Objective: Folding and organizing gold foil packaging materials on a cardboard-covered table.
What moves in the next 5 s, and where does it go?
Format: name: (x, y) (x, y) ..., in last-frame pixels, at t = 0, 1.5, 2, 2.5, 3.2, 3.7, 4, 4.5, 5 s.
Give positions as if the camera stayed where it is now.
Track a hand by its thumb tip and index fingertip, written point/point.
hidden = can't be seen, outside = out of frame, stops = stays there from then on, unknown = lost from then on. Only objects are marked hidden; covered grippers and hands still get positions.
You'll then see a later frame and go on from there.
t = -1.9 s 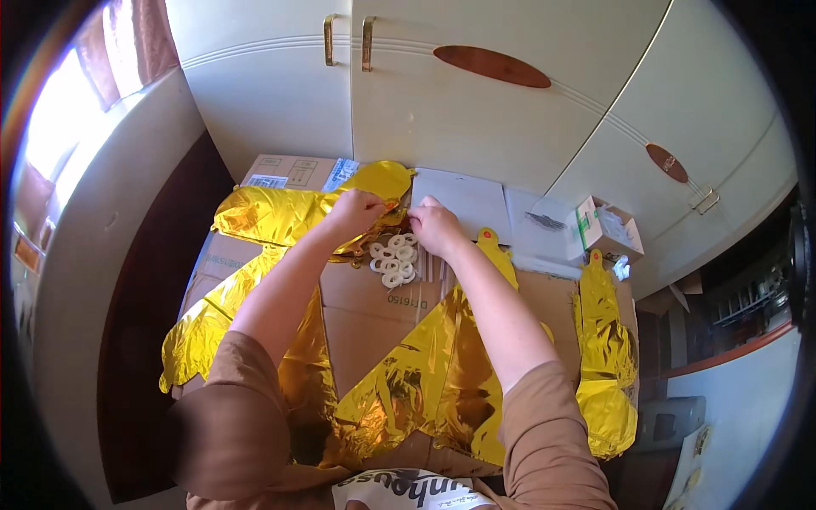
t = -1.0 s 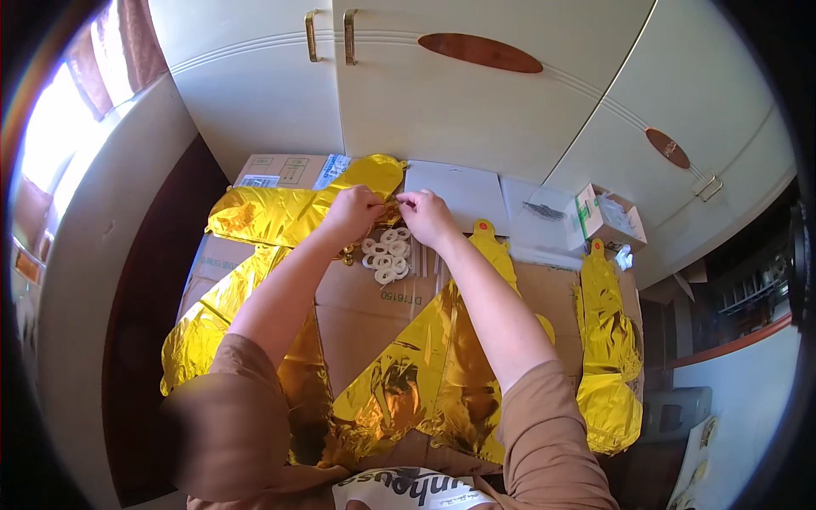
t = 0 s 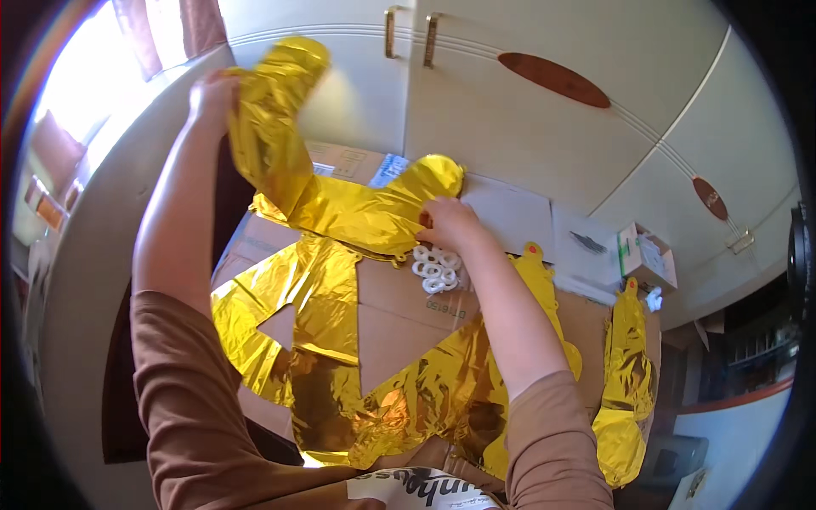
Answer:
gold foil balloon with rounded lobes: (270, 127) (535, 420) (520, 381) (519, 384) (519, 394) stops
left hand: (235, 76)/(229, 68) (537, 306)/(531, 308) (470, 359)/(479, 325) (480, 383)/(497, 356) (475, 387)/(491, 363) (473, 396)/(494, 373) stops
right hand: (421, 236)/(427, 220) outside/(556, 508) (518, 461)/(522, 454) (517, 460)/(520, 454) (532, 485)/(518, 488) (528, 481)/(511, 483) (533, 476)/(518, 480) (524, 479)/(517, 482) (533, 472)/(547, 452)

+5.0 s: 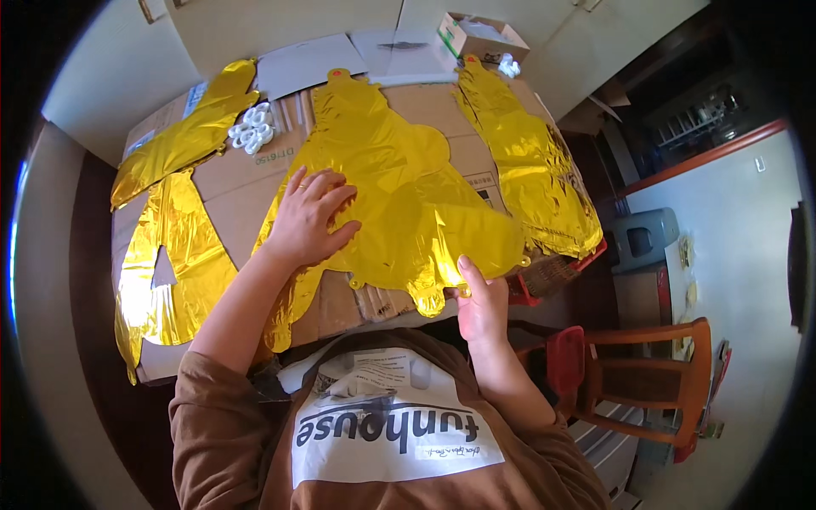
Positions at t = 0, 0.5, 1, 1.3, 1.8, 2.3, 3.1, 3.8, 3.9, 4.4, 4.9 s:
gold foil balloon with rounded lobes: (393, 194) (385, 196) (389, 200) (391, 204) (394, 207) (391, 208) (392, 210) stops
left hand: (349, 225)/(351, 191) (315, 230)/(315, 202) (346, 235)/(341, 199) (368, 228)/(364, 193) (374, 229)/(373, 195) (367, 224)/(368, 193) (365, 230)/(366, 199) (354, 237)/(351, 201) (353, 241)/(351, 204) (372, 253)/(366, 213) (345, 247)/(332, 203)
right hand: (461, 261)/(467, 237) (477, 258)/(484, 240) (479, 267)/(480, 257) (482, 272)/(483, 260) (487, 275)/(487, 263) (480, 274)/(488, 255) stops

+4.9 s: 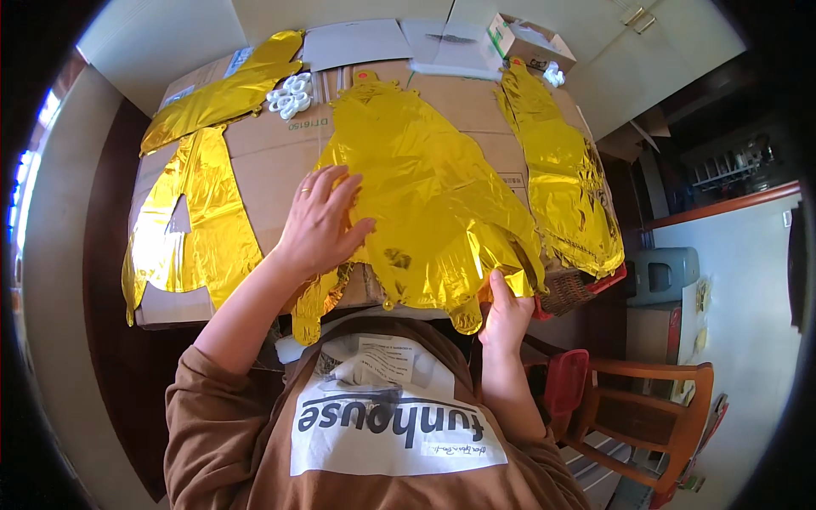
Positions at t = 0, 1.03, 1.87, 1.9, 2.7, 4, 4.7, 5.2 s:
gold foil balloon with rounded lobes: (414, 198) (407, 191) (401, 195) (401, 195) (402, 194) (402, 187) stops
left hand: (364, 223)/(358, 176) (384, 232)/(392, 189) (385, 236)/(391, 188) (383, 235)/(391, 188) (381, 237)/(392, 189) (422, 230)/(448, 207) (420, 234)/(441, 219) (424, 227)/(443, 207)
right hand: (496, 271)/(502, 257) (484, 270)/(488, 262) (419, 303)/(423, 269) (413, 310)/(413, 273) (448, 262)/(445, 231) (469, 326)/(458, 302) (478, 292)/(469, 272) (460, 152)/(473, 146)

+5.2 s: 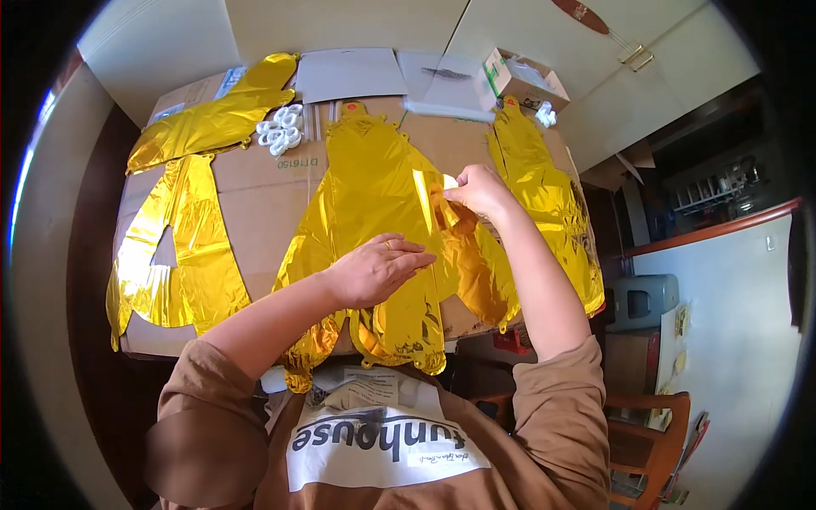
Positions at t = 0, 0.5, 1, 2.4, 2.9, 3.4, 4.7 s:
gold foil balloon with rounded lobes: (385, 227) (380, 225) (377, 222) (383, 235) (379, 233) (379, 244) (381, 237)
left hand: (410, 276)/(430, 257) (411, 279)/(434, 257) (408, 281)/(432, 261) (405, 197)/(415, 180) (390, 172)/(402, 154) (315, 311)/(319, 283) (405, 285)/(409, 228)
right hand: (449, 197)/(462, 190) (423, 195)/(416, 183) (423, 226)/(416, 202) (440, 269)/(430, 243) (422, 244)/(415, 221) (428, 253)/(420, 230) (429, 247)/(421, 224)

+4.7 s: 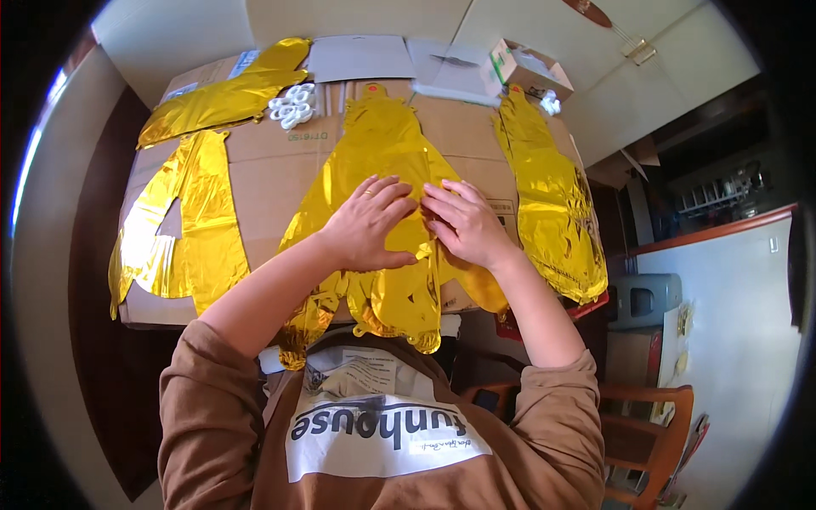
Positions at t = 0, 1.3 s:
large V-shaped gold foil balloon: (440, 178) (416, 223)
left hand: (409, 257)/(414, 201) (390, 249)/(404, 201)
right hand: (433, 222)/(426, 199) (423, 307)/(431, 272)

